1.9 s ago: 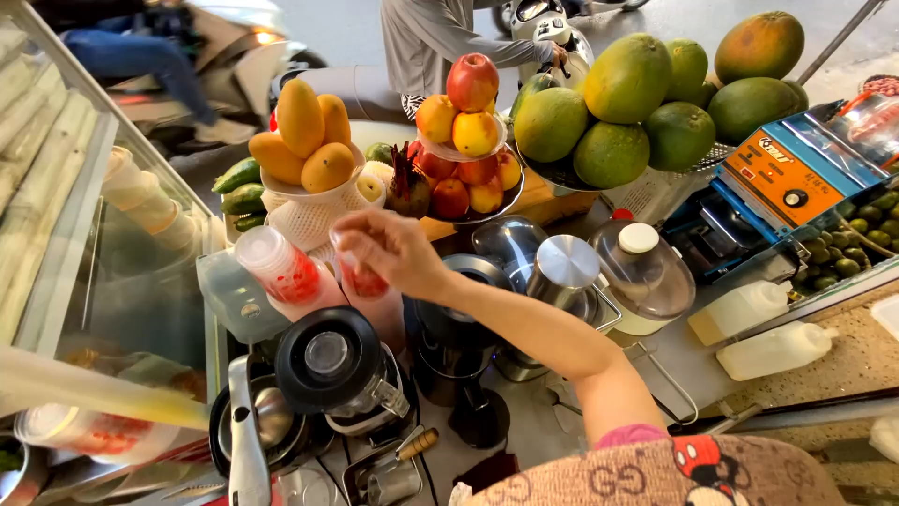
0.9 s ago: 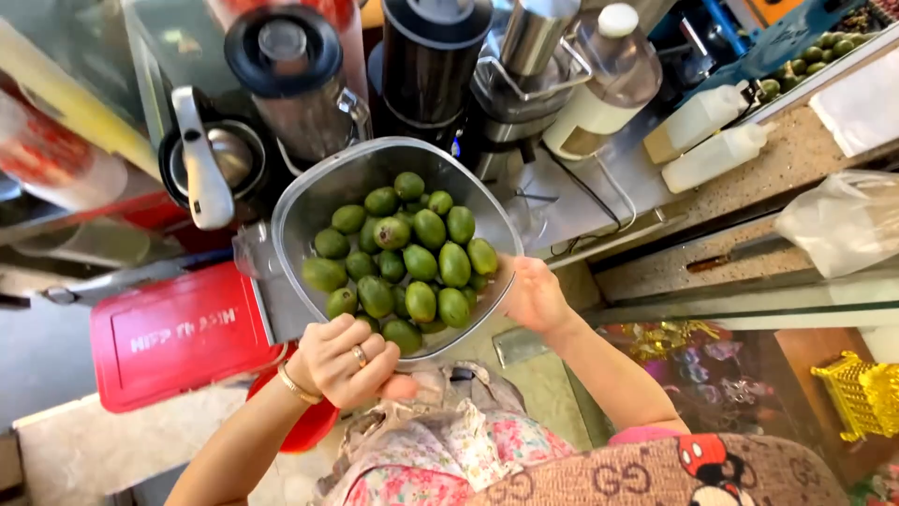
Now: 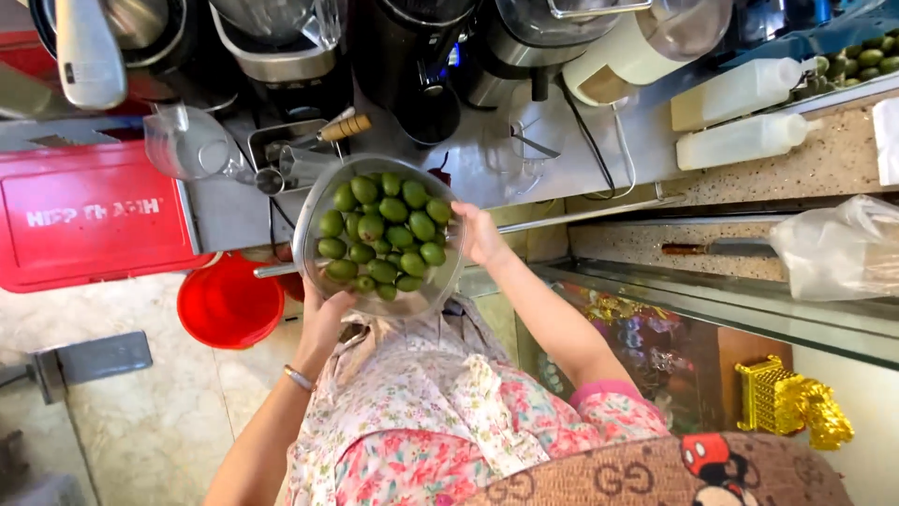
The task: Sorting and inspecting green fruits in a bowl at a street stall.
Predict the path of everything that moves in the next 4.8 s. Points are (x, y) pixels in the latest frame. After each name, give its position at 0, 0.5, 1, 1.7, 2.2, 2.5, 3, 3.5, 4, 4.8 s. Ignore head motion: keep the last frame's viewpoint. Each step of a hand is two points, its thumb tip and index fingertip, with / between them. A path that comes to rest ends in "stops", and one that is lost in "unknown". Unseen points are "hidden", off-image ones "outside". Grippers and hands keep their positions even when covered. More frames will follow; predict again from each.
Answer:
clear plastic bowl of green fruits: (379, 236) (378, 226) (383, 219) (373, 211) (373, 224) stops
yellowish green oval fruit: hidden hidden hidden hidden hidden (389, 195) (381, 201) (294, 251) hidden hidden
left hand: (348, 299)/(323, 258) (389, 297)/(341, 282) (401, 230)/(415, 208) (407, 214)/(406, 202) (417, 221)/(403, 208) (368, 193)/(384, 167) (381, 204)/(383, 180) (285, 262)/(292, 243) (306, 272)/(286, 252) (393, 215)/(390, 210)
right hand: (456, 205)/(436, 200) (434, 185)/(430, 167) (447, 217)/(466, 187) (440, 214)/(452, 191) (444, 216)/(452, 194) (440, 217)/(449, 195) (443, 217)/(453, 196) (454, 215)/(462, 194) (449, 210)/(450, 193) (443, 223)/(441, 209)

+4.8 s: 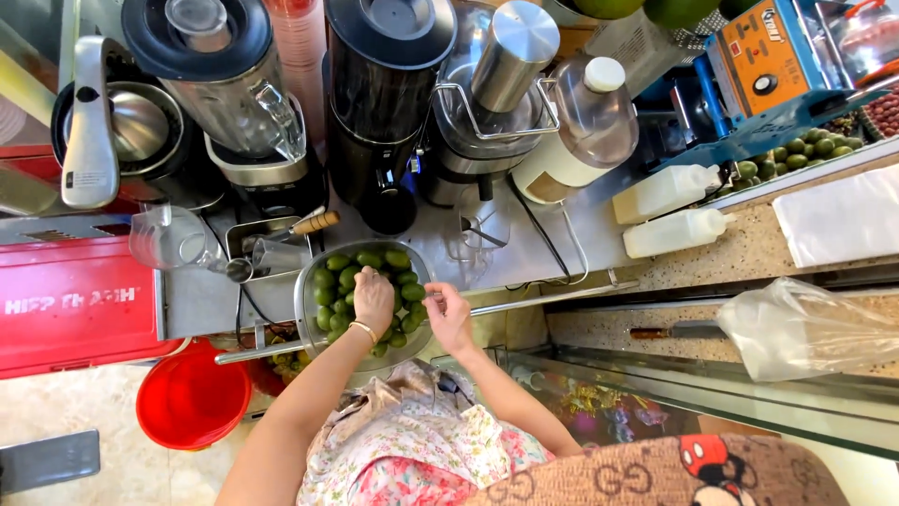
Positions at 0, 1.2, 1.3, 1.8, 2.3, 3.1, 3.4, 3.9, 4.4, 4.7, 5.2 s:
green oval fruit: hidden (403, 252) (403, 252) (403, 253) (395, 283) (414, 263) hidden hidden hidden hidden hidden
blemished green fruit: hidden hidden hidden hidden hidden hidden hidden (419, 279) (399, 287) (386, 286) (329, 312)
left hand: (381, 294)/(379, 290) (280, 372)/(255, 360) (283, 359)/(265, 347) (333, 348)/(314, 333) (331, 345)/(311, 329) (391, 340)/(404, 317) (383, 331)/(392, 321) (415, 315)/(422, 292) (396, 295)/(402, 276) (388, 295)/(389, 277) (330, 324)/(329, 303)
right hand: (429, 299)/(428, 287) (404, 279)/(401, 272) (397, 274)/(392, 265) (389, 289)/(387, 267) (396, 293)/(397, 268) (426, 265)/(423, 265) (444, 267)/(448, 252) (450, 276)/(453, 262) (447, 279)/(447, 268) (440, 281)/(438, 270) (446, 286)/(445, 274)

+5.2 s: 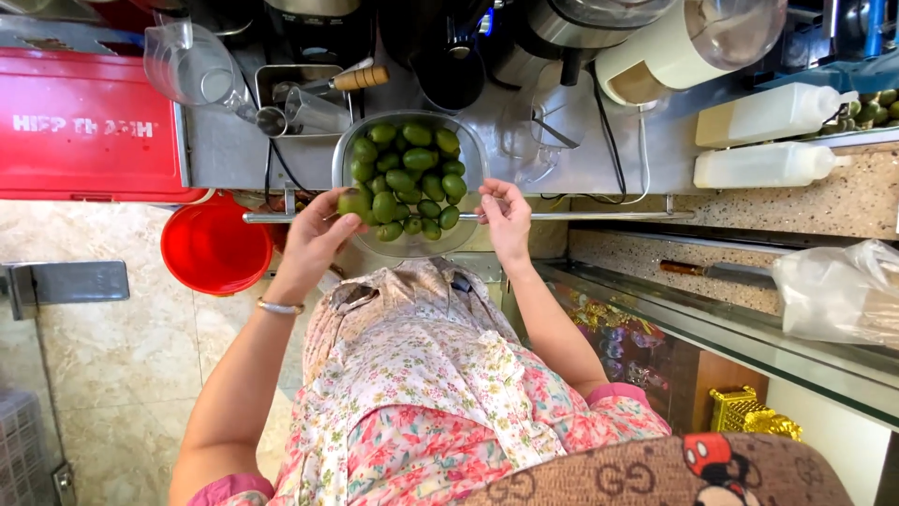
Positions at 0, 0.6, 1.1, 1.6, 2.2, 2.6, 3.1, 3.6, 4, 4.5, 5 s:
green oval fruit: hidden hidden (422, 214) (418, 198) (368, 179) (358, 155) hidden hidden hidden hidden hidden
green oval fruit: hidden hidden hidden hidden hidden hidden hidden hidden (425, 216) (458, 191) (451, 197)
left hand: (353, 219)/(354, 195) (293, 256)/(275, 247) (347, 229)/(338, 209) (423, 214)/(419, 186) (351, 180)/(381, 189) (363, 189)/(351, 167) (408, 198)/(406, 180) (405, 210)/(403, 184) (426, 220)/(430, 198) (439, 213)/(442, 176) (433, 214)/(434, 179)
right hand: (485, 198)/(487, 184) (423, 222)/(427, 204) (431, 216)/(434, 206) (481, 186)/(465, 181) (425, 178)/(436, 149) (426, 220)/(444, 189) (436, 221)/(458, 194) (440, 209)/(461, 181) (453, 207)/(474, 179) (453, 206)/(472, 177) (447, 208)/(465, 179)

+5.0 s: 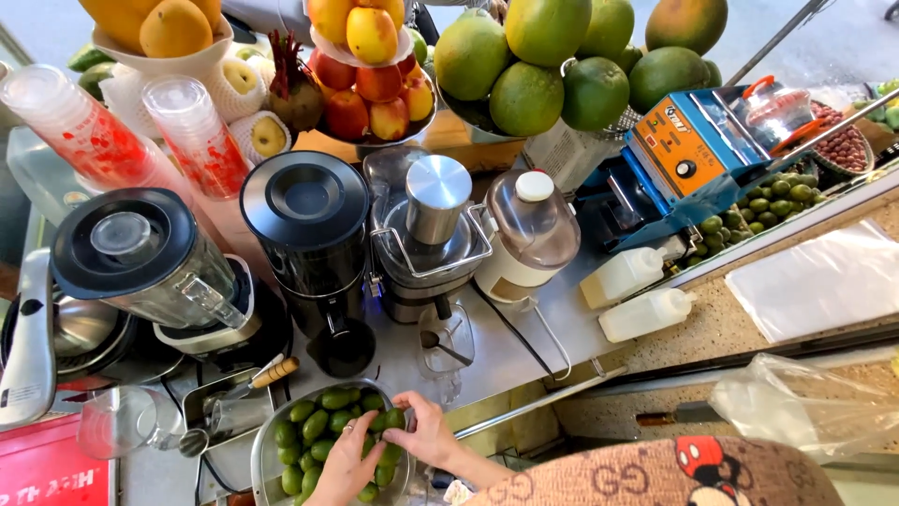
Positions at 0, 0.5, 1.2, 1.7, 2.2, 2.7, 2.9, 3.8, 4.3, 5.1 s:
green oval fruit: (391, 420) (381, 420) (362, 434) hidden hidden hidden hidden hidden hidden hidden
left hand: (382, 442)/(373, 409) (374, 446)/(364, 414) (364, 456)/(350, 426) (336, 462)/(323, 434) (351, 475)/(342, 446) (386, 398)/(385, 373) (394, 390)/(394, 366) (389, 394)/(380, 368) (384, 399)/(377, 371) (324, 425)/(308, 401)
right hand: (387, 433)/(397, 400) (377, 430)/(386, 398) (374, 429)/(374, 417) (411, 396)/(410, 394) (397, 424)/(398, 411) (402, 400)/(402, 394) (405, 392)/(406, 391) (397, 394)/(398, 396) (401, 396)/(401, 394) (383, 420)/(388, 392)

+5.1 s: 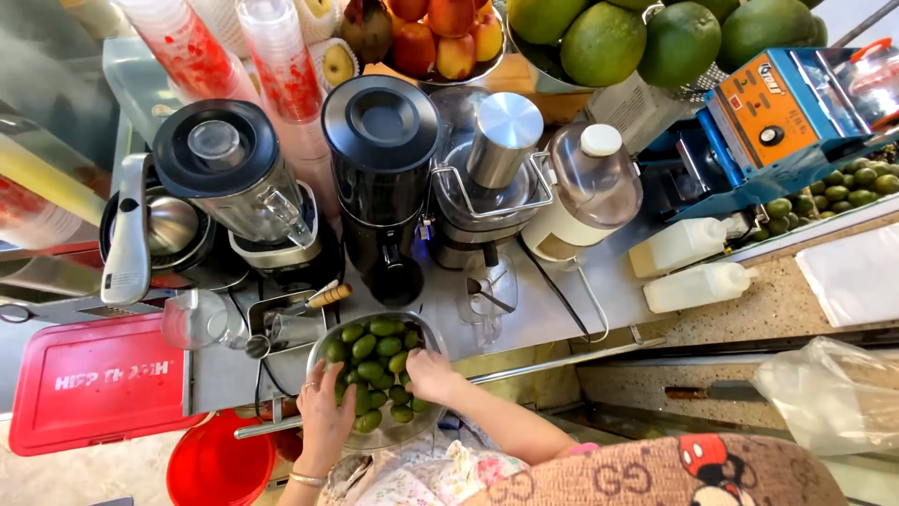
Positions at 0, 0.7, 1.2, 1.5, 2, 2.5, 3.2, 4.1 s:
left hand: (353, 387)/(340, 362) (357, 403)/(334, 378) (396, 398)/(382, 369) (371, 373)/(352, 346) (376, 380)/(353, 344) (378, 375)/(363, 349) (389, 383)/(381, 356) (353, 372)/(332, 345)
right hand: (409, 388)/(417, 362) (392, 398)/(402, 382) (384, 360)/(386, 378) (407, 388)/(419, 376) (406, 396)/(410, 369) (407, 395)/(410, 374) (392, 375)/(388, 374) (380, 412)/(365, 392)

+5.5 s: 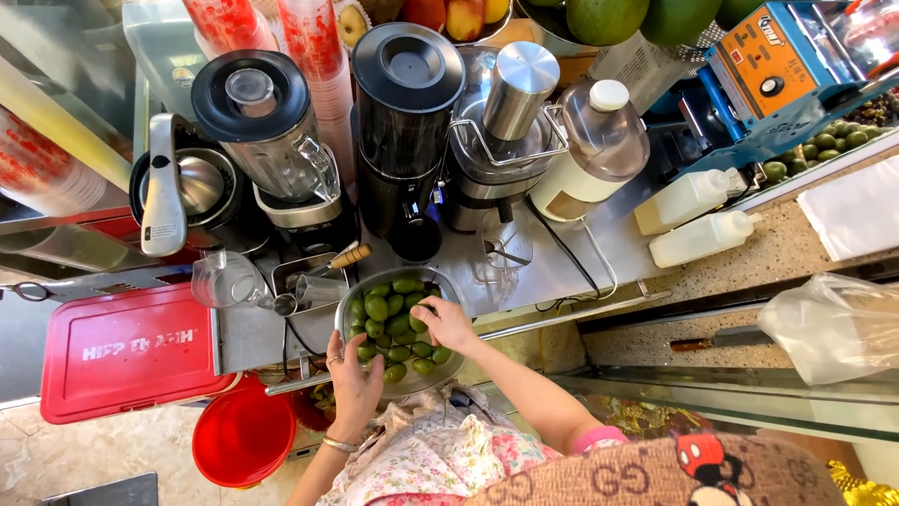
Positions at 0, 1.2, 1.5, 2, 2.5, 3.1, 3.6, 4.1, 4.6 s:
plump green fruit: (420, 318) (457, 295) (455, 293) (437, 301) hidden hidden hidden hidden hidden
left hand: (379, 357)/(361, 335) (407, 355)/(400, 338) (411, 357)/(404, 338) (419, 360)/(442, 337) (422, 353)/(441, 350) (412, 336)/(367, 284) (405, 335)/(373, 279) (404, 337)/(371, 275) (404, 342)/(377, 279)
right hand: (413, 310)/(418, 311) (452, 309)/(456, 281) (447, 308)/(457, 284) (453, 292)/(454, 277) (461, 307)/(459, 295) (423, 333)/(436, 295) (412, 333)/(428, 292) (417, 340)/(426, 310) (424, 382)/(417, 375)

